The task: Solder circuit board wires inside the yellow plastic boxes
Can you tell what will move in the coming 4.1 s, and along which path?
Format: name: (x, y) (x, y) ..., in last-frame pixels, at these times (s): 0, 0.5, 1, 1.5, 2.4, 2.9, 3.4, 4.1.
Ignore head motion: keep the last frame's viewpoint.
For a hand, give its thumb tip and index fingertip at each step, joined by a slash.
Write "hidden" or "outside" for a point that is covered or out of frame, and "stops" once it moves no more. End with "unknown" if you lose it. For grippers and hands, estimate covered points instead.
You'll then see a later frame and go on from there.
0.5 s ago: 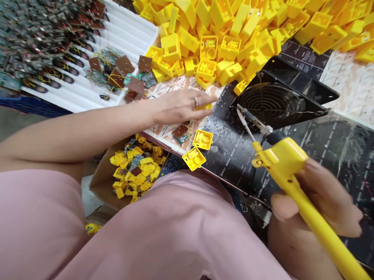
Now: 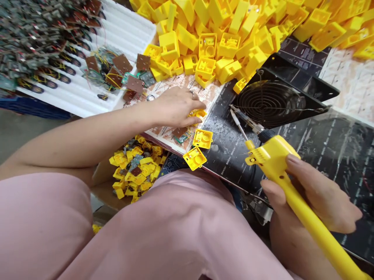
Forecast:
yellow soldering gun: (282, 173) (240, 131) (213, 103) (220, 104) (304, 168) (260, 170) (251, 168) hidden
yellow plastic box: (198, 115) (204, 120) (202, 120) (205, 121) (207, 126) stops
circuit board with wires: (179, 99) (179, 99) (180, 100) (192, 104) hidden hidden hidden hidden
left hand: (197, 116)/(200, 108) (174, 85)/(179, 82) (179, 105)/(181, 107) (196, 101)/(195, 104) (194, 119)/(196, 121) (193, 125)/(193, 128) stops

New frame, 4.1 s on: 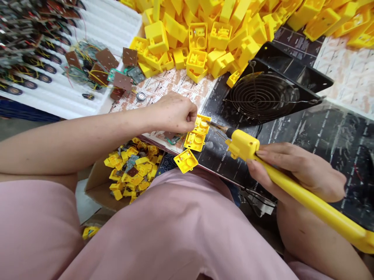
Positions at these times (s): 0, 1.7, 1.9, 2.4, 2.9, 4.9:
yellow soldering gun: hidden hidden (261, 165) (244, 162) (262, 164) hidden
left hand: (189, 123)/(188, 125) (191, 115)/(191, 116) (191, 115)/(190, 116) (191, 115)/(191, 116) (192, 115)/(191, 115) (189, 129)/(201, 118)

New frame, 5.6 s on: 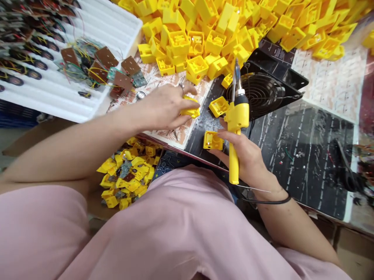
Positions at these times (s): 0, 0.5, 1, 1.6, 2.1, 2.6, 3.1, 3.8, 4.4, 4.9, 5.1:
yellow soldering gun: (237, 123) (241, 134) (257, 140) (249, 140) (244, 135) (242, 135) (244, 134) (236, 137) (250, 140) (242, 136) (234, 135)
yellow plastic box: (213, 141) (213, 145) (206, 146) stops
yellow plastic box: (191, 107) (204, 122) (208, 129) stops
yellow plastic box: (219, 107) (219, 107) (222, 107) (206, 113) stops
yellow plastic box: hidden (162, 97) (162, 97) (166, 102) (199, 91) (202, 98) stops
yellow plastic box: (197, 68) (197, 68) (197, 68) (197, 68) (197, 68) (199, 61) (205, 75) (200, 84) stops
circuit board with wires: hidden hidden hidden hidden hidden hidden hidden hidden hidden (130, 34) (146, 65)
left hand: (189, 116)/(195, 108) (199, 126)/(203, 111) (221, 103)/(217, 97) (176, 97)/(168, 86) (208, 86)/(195, 84) (196, 77)/(198, 76) (210, 79)/(205, 83) (171, 112)/(171, 113) (123, 35)/(129, 39) (132, 22)/(138, 31) (160, 91)/(162, 95)
right hand: (211, 150)/(215, 136) (212, 156)/(220, 143) (218, 156)/(232, 147) (214, 161)/(227, 147) (214, 153)/(223, 142) (215, 151)/(222, 141) (219, 147)/(225, 140) (212, 155)/(217, 142) (218, 155)/(227, 142) (214, 157)/(221, 141) (209, 155)/(214, 141)

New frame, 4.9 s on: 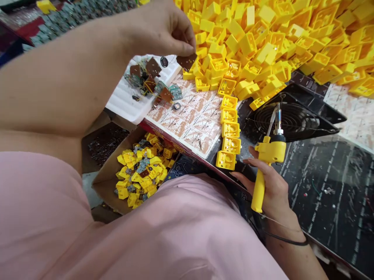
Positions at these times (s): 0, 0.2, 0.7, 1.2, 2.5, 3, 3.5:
yellow soldering gun: (267, 157) (259, 154) (292, 175) hidden (309, 188) (296, 195) (283, 202)
circuit board with wires: (186, 61) (191, 83) (202, 134) (204, 142) (208, 149) hidden hidden
left hand: (192, 54)/(191, 59) (196, 104)/(196, 108) (207, 135)/(205, 129) (209, 140)/(207, 143) (217, 148)/(214, 150) (215, 156)/(211, 158) (215, 155)/(211, 158)
right hand: (233, 171)/(245, 158) (229, 169)/(238, 156) (254, 180)/(262, 169) unknown

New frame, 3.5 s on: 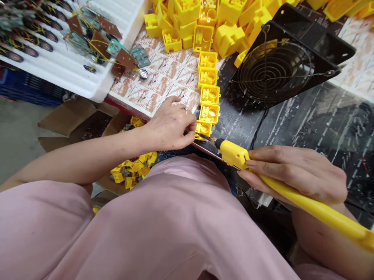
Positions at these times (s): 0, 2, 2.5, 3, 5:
left hand: (191, 129)/(189, 133) (188, 120)/(189, 122) (188, 117)/(185, 120) stops

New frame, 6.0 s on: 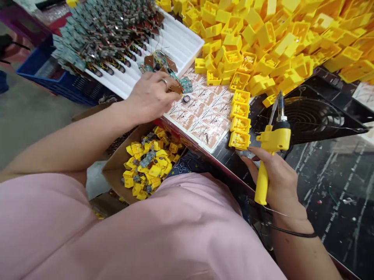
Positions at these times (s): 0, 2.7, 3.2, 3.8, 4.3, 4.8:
yellow soldering gun: (271, 148) (309, 201) (306, 195) (303, 187) (305, 191) (292, 194)
yellow plastic box: (239, 141) (232, 148) stops
left hand: (174, 100)/(174, 101) (220, 143)/(219, 144) (225, 112)/(222, 115) (218, 133)/(218, 137) (224, 138)/(222, 141) (226, 138)/(221, 141)
right hand: (247, 156)/(246, 147) (292, 200)/(289, 199) unknown

